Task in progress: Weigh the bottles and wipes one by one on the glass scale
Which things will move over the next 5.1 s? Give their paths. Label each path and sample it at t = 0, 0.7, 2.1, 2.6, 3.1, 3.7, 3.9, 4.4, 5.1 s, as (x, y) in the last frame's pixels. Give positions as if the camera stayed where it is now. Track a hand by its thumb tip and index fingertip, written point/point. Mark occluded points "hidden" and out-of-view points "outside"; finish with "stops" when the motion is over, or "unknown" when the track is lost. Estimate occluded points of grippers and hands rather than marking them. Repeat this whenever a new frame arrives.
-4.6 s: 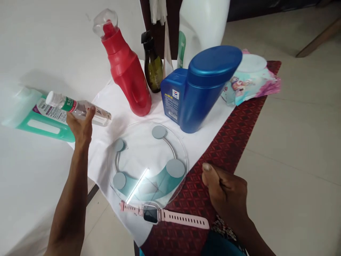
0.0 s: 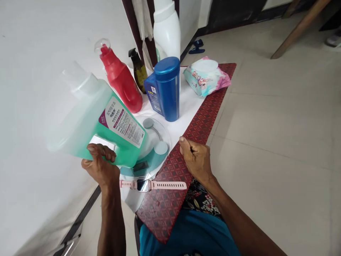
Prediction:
translucent jug of green liquid: (102, 124) (103, 122) (106, 89) (110, 78) stops
red detergent bottle with clear cap: (121, 80) (121, 80) (121, 80) (121, 80) (122, 80) (107, 76) (93, 81) (105, 123) (103, 123)
left hand: (91, 139)/(101, 158) (80, 154)/(105, 150) (88, 78)/(100, 89) (94, 76)/(97, 85) (122, 75)/(120, 90) (98, 79)/(107, 100) (82, 85)/(92, 113) (95, 134)/(100, 154) (80, 148)/(100, 149)

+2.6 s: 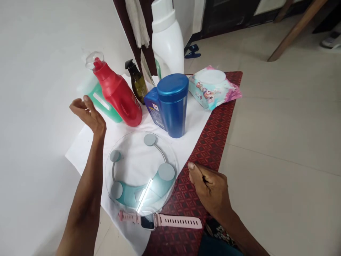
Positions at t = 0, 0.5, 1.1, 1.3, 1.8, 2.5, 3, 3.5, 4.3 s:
red detergent bottle with clear cap: (119, 95) (119, 95) (101, 94) (82, 106) (97, 159) (97, 152) (83, 147) (57, 135) (59, 125)
left hand: (87, 93)/(91, 101) (119, 91)/(117, 105) (91, 100)/(102, 121) (66, 116)/(83, 141) (83, 183)/(93, 195) (67, 190)/(95, 180) (64, 162)/(82, 176) (47, 137)/(63, 151) (57, 127)/(59, 134)

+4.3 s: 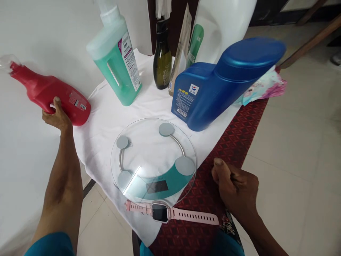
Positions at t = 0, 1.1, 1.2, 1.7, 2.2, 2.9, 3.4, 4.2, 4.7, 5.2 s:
translucent jug of green liquid: (118, 62) (118, 62) (118, 60) (110, 70) (96, 128) (121, 142) (86, 127) (44, 110) (55, 109) (58, 104)
red detergent bottle with clear cap: (52, 96) (62, 91) stops
right hand: (214, 159)/(222, 186) (222, 162)/(230, 186) (222, 161)/(229, 185) (223, 161)/(228, 185) (228, 165)/(227, 187) (229, 165)/(226, 188) (228, 164)/(224, 187) (219, 160)/(225, 188) (215, 159)/(221, 186) (216, 158)/(224, 187)

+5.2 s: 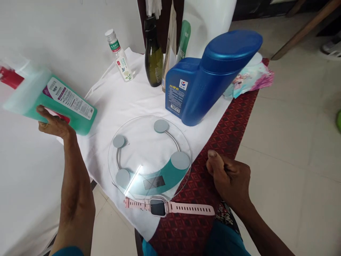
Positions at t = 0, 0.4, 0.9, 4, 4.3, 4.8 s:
blue plastic bottle: (204, 80) (204, 80) (204, 80) (123, 150) (116, 136) (74, 108)
right hand: (208, 151)/(217, 178) (213, 152)/(219, 178) (220, 154)/(223, 176) (214, 155)/(217, 179) (212, 154)/(217, 180) (210, 153)/(217, 179)

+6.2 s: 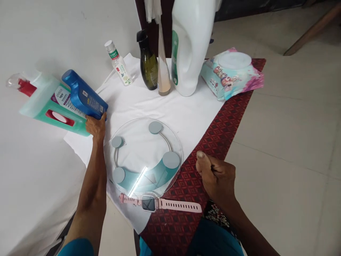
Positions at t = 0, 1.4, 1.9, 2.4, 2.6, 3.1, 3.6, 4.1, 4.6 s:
small clear bottle with white cap: (118, 63) (118, 63) (118, 63) (119, 60) (119, 61) (120, 79) (117, 93) (114, 133) (124, 141)
blue plastic bottle: (86, 96) (86, 86) stops
left hand: (106, 115)/(91, 116) (105, 104)/(107, 110) unknown
right hand: (198, 152)/(203, 176) (199, 154)/(207, 176) (199, 154)/(205, 175) (199, 154)/(206, 174) (198, 154)/(206, 175) (199, 152)/(204, 174) (199, 153)/(204, 175) (198, 158)/(202, 178) (197, 160)/(201, 180)

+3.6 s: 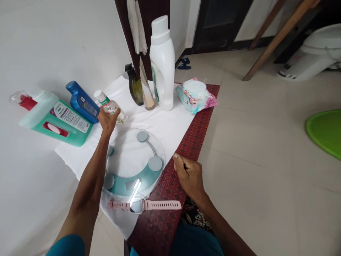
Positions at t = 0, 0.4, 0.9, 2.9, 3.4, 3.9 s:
small clear bottle with white cap: (111, 107) (107, 141) (115, 147) (81, 119) stops
left hand: (118, 109)/(109, 108) (119, 146)/(110, 140) (127, 161)/(106, 140) unknown

